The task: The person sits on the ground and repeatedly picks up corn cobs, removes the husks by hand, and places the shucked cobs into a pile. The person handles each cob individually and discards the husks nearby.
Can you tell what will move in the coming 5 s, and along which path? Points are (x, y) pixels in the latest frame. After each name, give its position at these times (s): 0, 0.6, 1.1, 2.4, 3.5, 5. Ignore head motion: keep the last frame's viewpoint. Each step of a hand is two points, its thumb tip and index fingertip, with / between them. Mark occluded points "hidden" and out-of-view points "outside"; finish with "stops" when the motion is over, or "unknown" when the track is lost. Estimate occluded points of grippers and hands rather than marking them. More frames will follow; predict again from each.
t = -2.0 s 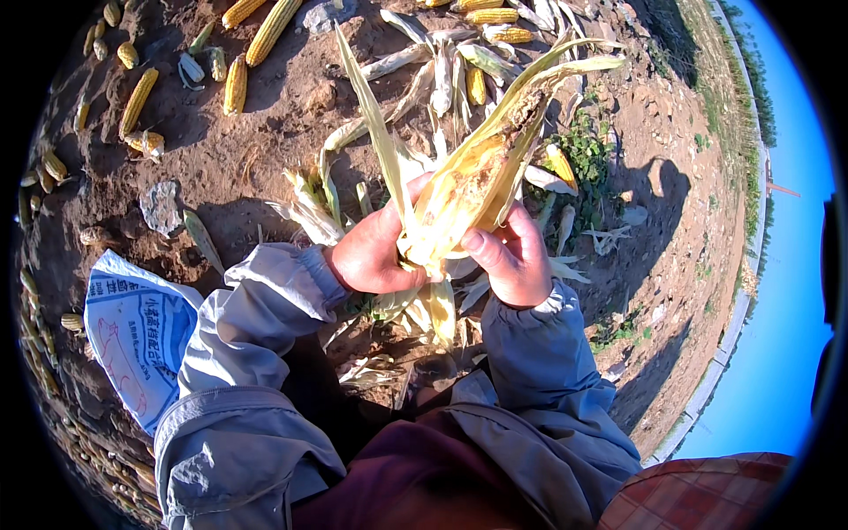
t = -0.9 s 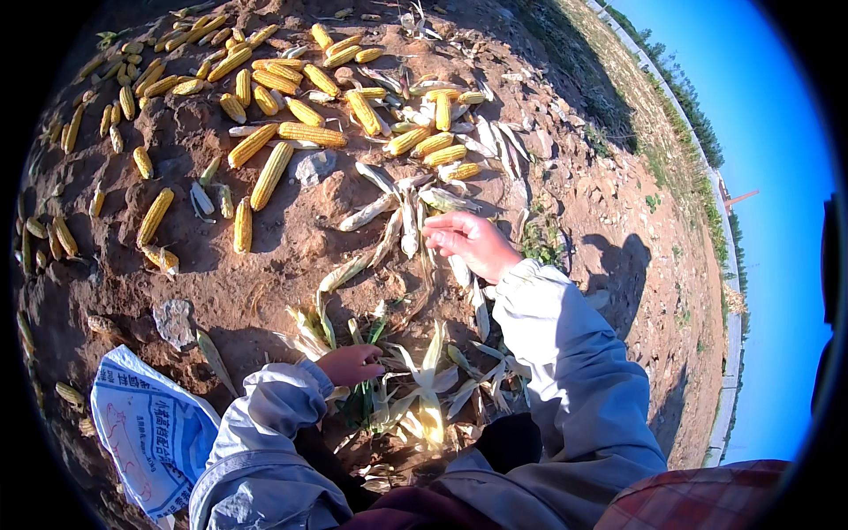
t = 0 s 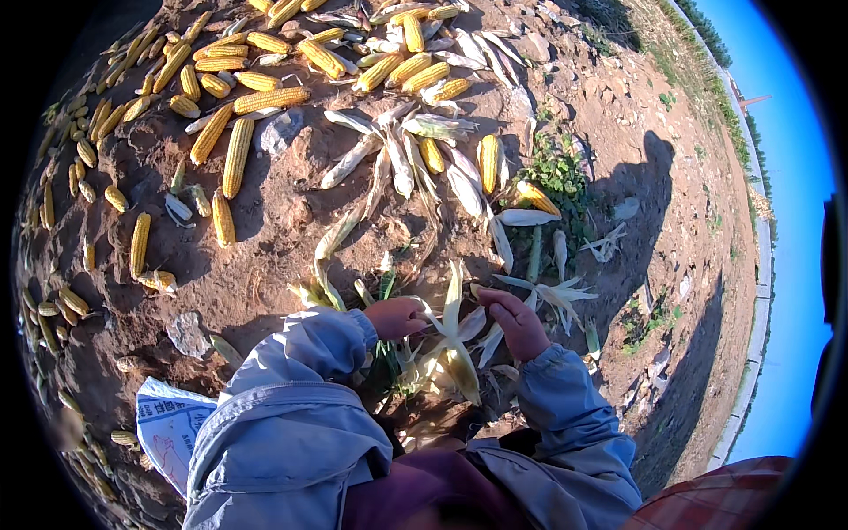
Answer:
small mottled corn ear with husk: hidden hidden (364, 338) (400, 267) (441, 315) (440, 299)
splayed pale yellow husk: (450, 344) (450, 344) (450, 344) (583, 349) hidden hidden
left hand: (424, 327)/(424, 311) (413, 308)/(424, 283) (361, 361)/(368, 362) (415, 252)/(414, 230) (426, 336)/(429, 321) (432, 305)/(431, 301)
right hand: (495, 305)/(483, 298) (449, 350)/(480, 325) (375, 391)/(389, 355) (591, 348)/(590, 346) (479, 315)/(470, 308) (437, 307)/(433, 302)

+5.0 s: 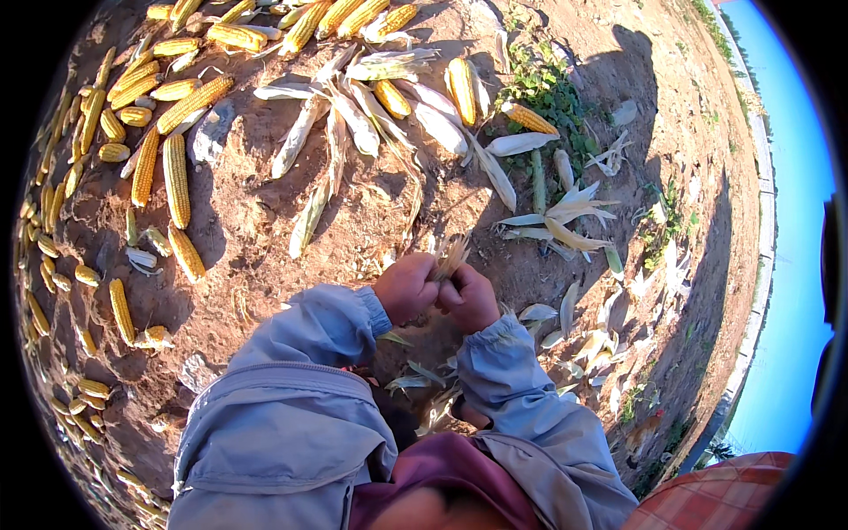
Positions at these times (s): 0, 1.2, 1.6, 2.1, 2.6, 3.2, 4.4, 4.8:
small mottled corn ear with husk: (441, 272) (443, 258) (431, 269) (409, 262) (409, 259) (393, 220) (357, 257) (368, 247)
left hand: (433, 283)/(431, 277) (381, 283)/(406, 229) (411, 313)/(428, 278) (395, 308)/(400, 281) (388, 299)/(391, 293) (345, 238)/(328, 201) (332, 248)/(352, 229) (372, 263)/(352, 230)
right hand: (440, 282)/(434, 276) (516, 228)/(510, 229) (495, 229)/(486, 228) (456, 208)/(445, 212) (441, 204)/(421, 218) (453, 203)/(438, 195) (427, 245)/(402, 230) (377, 234)/(374, 202)

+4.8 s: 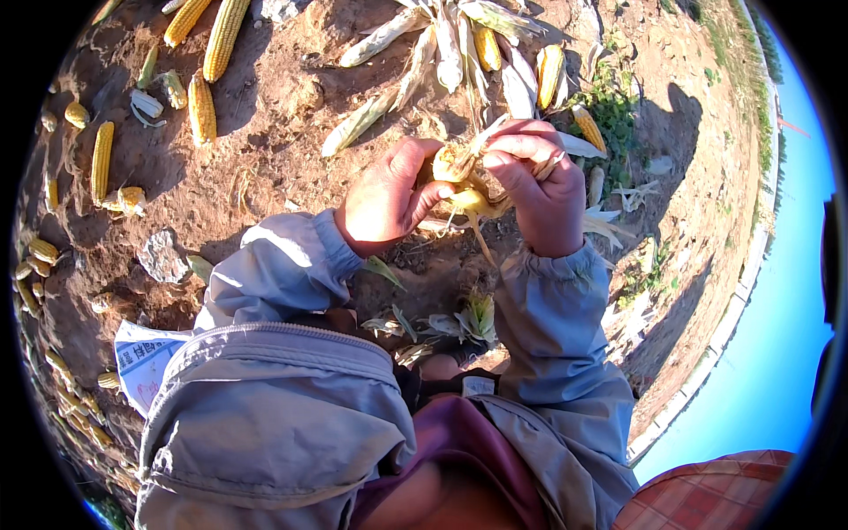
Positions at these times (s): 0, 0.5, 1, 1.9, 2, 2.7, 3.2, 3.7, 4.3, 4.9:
small mottled corn ear with husk: (458, 175) (443, 159) (445, 165) outside hidden hidden hidden hidden hidden hidden
star-shaped dry husk: (599, 225) (599, 225) (599, 225) (599, 225) (599, 225) (599, 225) (592, 257) (667, 360) hidden hidden
thin pale corn cob: hidden hidden hidden hidden hidden (547, 224) (508, 236) (517, 227) (517, 227) (379, 102)
greenish husk clump: (474, 318) (474, 318) (474, 318) (474, 318) (474, 318) (474, 318) (474, 318) (452, 315) (621, 264) (621, 264)
left hand: (447, 192)/(440, 150) (438, 167)/(438, 137) (429, 152)/(455, 146) (422, 237)/(415, 220) (427, 238)/(419, 221) (422, 262)/(421, 246) (430, 265)/(429, 251) (437, 266)/(440, 253) (437, 277)/(434, 262) (433, 264)/(431, 254)
right hand: (486, 166)/(496, 134) (455, 208)/(465, 195) (454, 234)/(466, 217) (703, 95)/(703, 66) (724, 69)/(718, 29) (544, 251)/(565, 242) (529, 277)/(525, 276) (467, 328)/(500, 308) (529, 255)/(557, 241) (415, 185)/(417, 149)

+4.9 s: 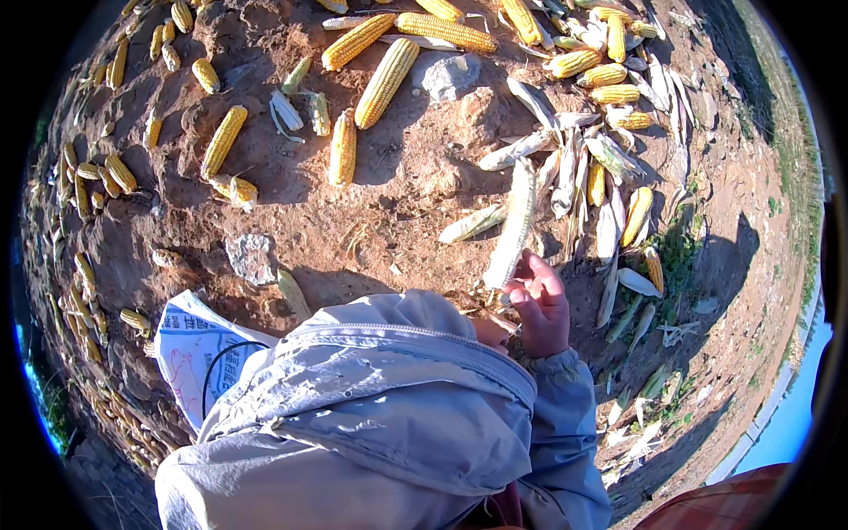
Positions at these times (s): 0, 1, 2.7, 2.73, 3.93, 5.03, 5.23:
plump corn ear with dry pale husk: (514, 151) (514, 151) hidden hidden (631, 296) (639, 277) (637, 280)
leafy green weed clump: (681, 238) (681, 238) (681, 238) (681, 238) (683, 254) (644, 274) (646, 273)
left hand: (496, 358)/(495, 348) (509, 175)/(511, 172) (630, 263)/(628, 248) (629, 264)/(627, 249) (610, 292)/(604, 282) (617, 276)/(609, 267) (613, 278)/(608, 268)
right hand: (516, 301)/(525, 269) (591, 409)/(596, 387) (669, 269)/(674, 267) (665, 280)/(670, 281) (657, 246)/(670, 234) (650, 278)/(649, 281) (652, 282)/(651, 286)

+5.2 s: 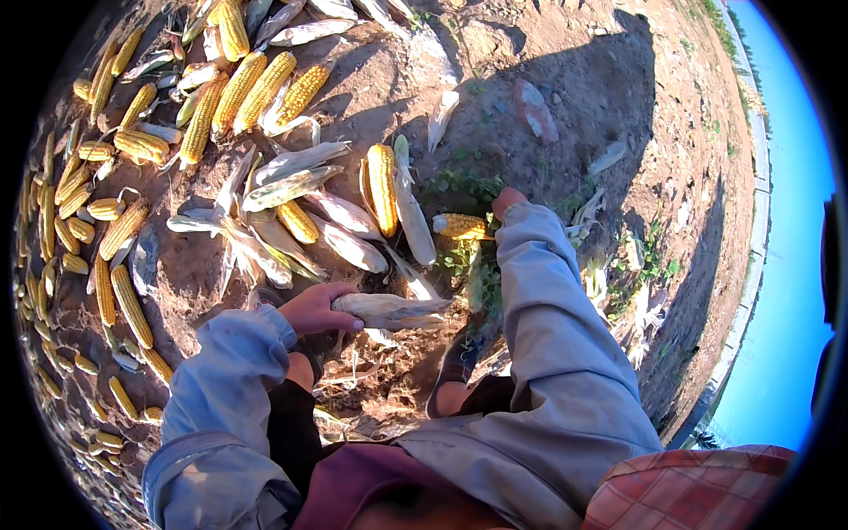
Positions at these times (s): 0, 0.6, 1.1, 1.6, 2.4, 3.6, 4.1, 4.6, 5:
plump corn ear with dry pale husk: (384, 310) (405, 284) (398, 304) (389, 295) (430, 243) (460, 240) (441, 220) (374, 217) (392, 260)
leafy green weed clump: (493, 192) (617, 287) (626, 262) stops
leafy green weed clump: (457, 192) (457, 192) (457, 192) (478, 210) (745, 239) (620, 204) stops
left hand: (356, 327)/(360, 303) (375, 304)/(378, 280) (371, 320)/(371, 299) (364, 312)/(364, 293) (402, 268)/(404, 246) (450, 286)/(448, 233) (434, 225)/(452, 211) (342, 175)/(396, 196) (365, 224)/(399, 225)
right hand: (499, 205)/(504, 206) (621, 279)/(637, 263) (491, 192)/(509, 192) (504, 197)/(506, 199) (762, 271)/(763, 280) (500, 214)/(487, 210) (502, 229)/(493, 231) (434, 298)/(420, 282) (441, 214)/(401, 232)

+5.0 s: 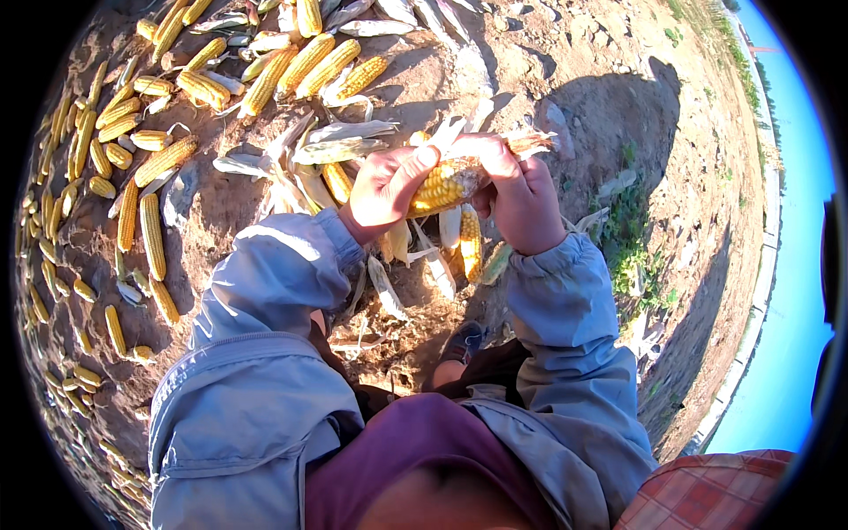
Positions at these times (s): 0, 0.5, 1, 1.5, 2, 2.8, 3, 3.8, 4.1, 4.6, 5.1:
plump corn ear with dry pale husk: (444, 183) (409, 158) (364, 157) (358, 169) (334, 134) (349, 150) (347, 154) (377, 179) (371, 179) (365, 183) (366, 160)
left hand: (429, 152)/(448, 167) (348, 140)/(355, 98) (388, 200)/(374, 121) (375, 209)/(375, 124) (295, 118)/(330, 92) (322, 118)/(347, 110) (325, 116)/(356, 119) (377, 187)/(395, 170) (377, 194)/(379, 161) (336, 205)/(373, 157) (341, 170)/(381, 142)
right hand: (490, 142)/(456, 160) (505, 113)/(441, 118) (499, 120)/(408, 115) (528, 142)/(429, 121) (469, 157)/(457, 160) (368, 204)/(370, 195) (370, 217)/(368, 201) (389, 151)/(391, 150) (398, 139)/(387, 153) (405, 135)/(376, 153) (395, 161)/(385, 133)

